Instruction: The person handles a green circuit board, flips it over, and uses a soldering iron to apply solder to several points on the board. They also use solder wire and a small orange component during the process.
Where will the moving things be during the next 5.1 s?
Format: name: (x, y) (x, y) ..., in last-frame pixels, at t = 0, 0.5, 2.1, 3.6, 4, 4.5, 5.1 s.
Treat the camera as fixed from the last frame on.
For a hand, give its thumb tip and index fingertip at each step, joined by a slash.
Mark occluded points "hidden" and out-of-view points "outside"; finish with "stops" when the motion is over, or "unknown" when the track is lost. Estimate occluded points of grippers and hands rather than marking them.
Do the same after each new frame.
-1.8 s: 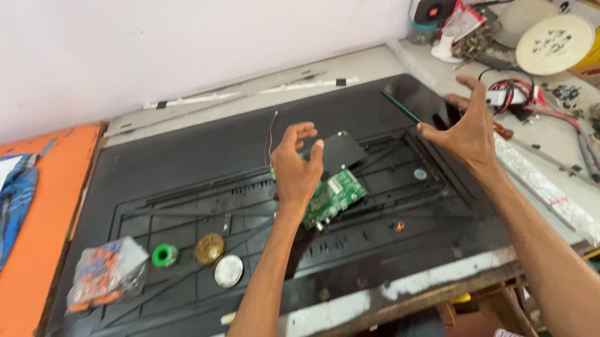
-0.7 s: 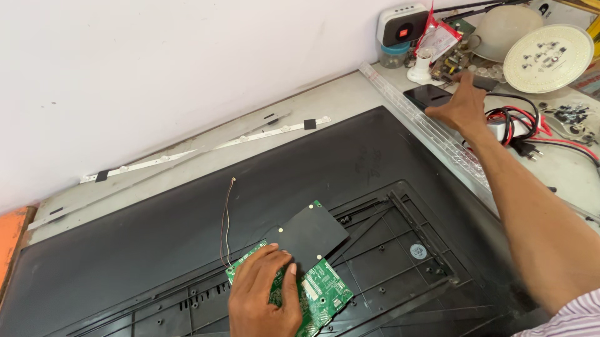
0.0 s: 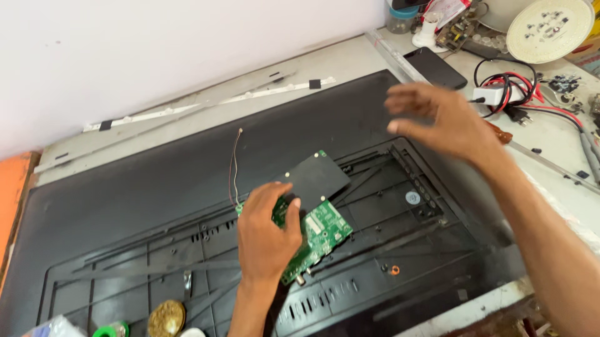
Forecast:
green circuit board: (302, 215) (307, 215) (316, 189) (389, 189) (389, 190) (347, 164) (326, 170)
left hand: (294, 203)/(287, 188) (288, 244)/(282, 210) (270, 217)/(233, 180) (398, 284)/(387, 252) (400, 284)/(392, 255) (312, 227)/(309, 195) (264, 201)/(265, 177)
right hand: (393, 130)/(393, 93) (334, 258)/(315, 213) (332, 191)/(329, 157) (451, 149)/(432, 113) (454, 151)/(435, 113) (453, 170)/(425, 110) (423, 200)/(421, 117)

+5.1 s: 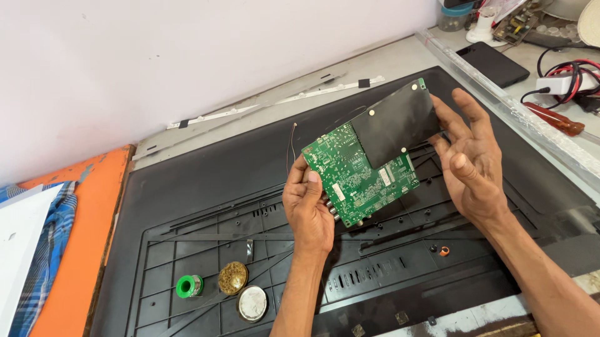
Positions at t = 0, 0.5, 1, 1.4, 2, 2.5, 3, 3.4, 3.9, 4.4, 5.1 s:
green circuit board: (370, 154) (369, 158) (369, 158) (366, 158) (363, 160) (375, 162) (368, 166) (359, 167) stops
small black component with wire leads: (433, 249) (433, 249) (433, 249) (433, 249) (433, 249) (433, 249) (346, 257) (282, 263) (209, 269) stops
left hand: (315, 171)/(315, 154) (314, 171)/(316, 155) (314, 172)/(316, 156) (317, 174)/(318, 155) (333, 178)/(332, 158) (350, 181)/(351, 162) (342, 182)/(346, 162) (345, 187)/(349, 171) (357, 189)/(359, 171) (357, 188)/(354, 168) (358, 188)/(356, 174)
right hand: (456, 161)/(457, 92) (453, 163)/(455, 94) (452, 164)/(454, 96) (449, 165)/(450, 99) (425, 153)/(437, 109) (425, 255)/(430, 231) (425, 242)/(428, 237) (277, 288)/(258, 273) (215, 262)/(212, 261) (213, 263)/(216, 260) (209, 261)/(217, 257)

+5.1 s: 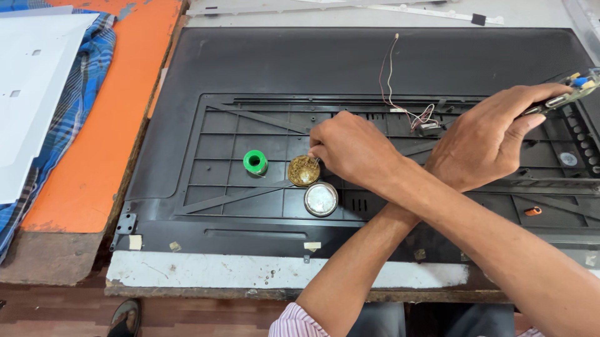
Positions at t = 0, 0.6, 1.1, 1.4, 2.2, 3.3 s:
green circuit board: (562, 95) outside (585, 136) (578, 139) (568, 137) (562, 83)
small black component with wire leads: (312, 157) (496, 105) outside (599, 150) (590, 154) outside
left hand: (537, 119)/(549, 101) (536, 155)/(567, 134) (555, 184)/(572, 169) (546, 194)/(557, 178) (549, 194)/(549, 177) (518, 90)/(509, 93)
right hand: (310, 150)/(316, 149) (527, 105)/(519, 98) outside outside (599, 160)/(592, 150) outside

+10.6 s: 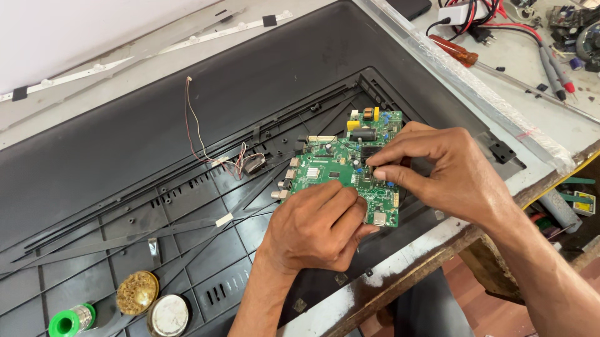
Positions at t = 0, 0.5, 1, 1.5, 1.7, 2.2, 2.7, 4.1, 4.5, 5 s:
green circuit board: (349, 168) (348, 169) (347, 168) (347, 168) (349, 167) (349, 166) (351, 169) (367, 173) (359, 173) (366, 172)
left hand: (376, 226)/(353, 218) (376, 227)/(356, 210) (376, 228)/(365, 187) (376, 229)/(370, 186) (376, 228)/(370, 184) (378, 232)/(376, 180) (377, 235)/(373, 180) (379, 205)/(396, 192) (369, 214)/(393, 207) (366, 193)/(374, 166)
right hand: (377, 175)/(369, 161) (375, 180)/(367, 167) (373, 185)/(365, 165) (376, 185)/(378, 126) (377, 184)/(388, 117) (378, 177)/(395, 118) (428, 176)/(458, 142) (397, 225)/(406, 185) (391, 228)/(397, 190) (391, 225)/(399, 187)

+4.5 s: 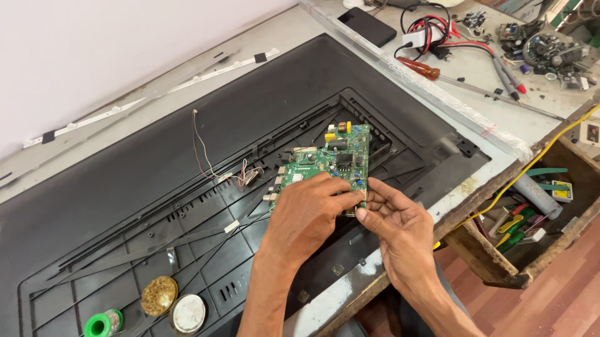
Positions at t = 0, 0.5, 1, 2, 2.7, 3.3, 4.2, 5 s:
green circuit board: (330, 170) (337, 170) (335, 166) (312, 155) (312, 156) (312, 157) (277, 144) (260, 157)
small black component with wire leads: hidden (336, 171) (321, 170) (298, 156) (294, 156) (304, 169) hidden hidden
left hand: (340, 202)/(358, 194) (333, 183)/(335, 161) (319, 177)/(321, 161) (298, 162)/(295, 146) (289, 158)/(291, 149) (301, 169)/(301, 167) (224, 153)/(233, 157) (196, 160)/(205, 159)
right hand: (361, 213)/(365, 183) (361, 211)/(366, 180) (354, 209)/(361, 174) (330, 192)/(341, 152) (330, 194)/(339, 155) (339, 198)/(348, 163) (268, 196)/(277, 139) (433, 122)/(426, 104)

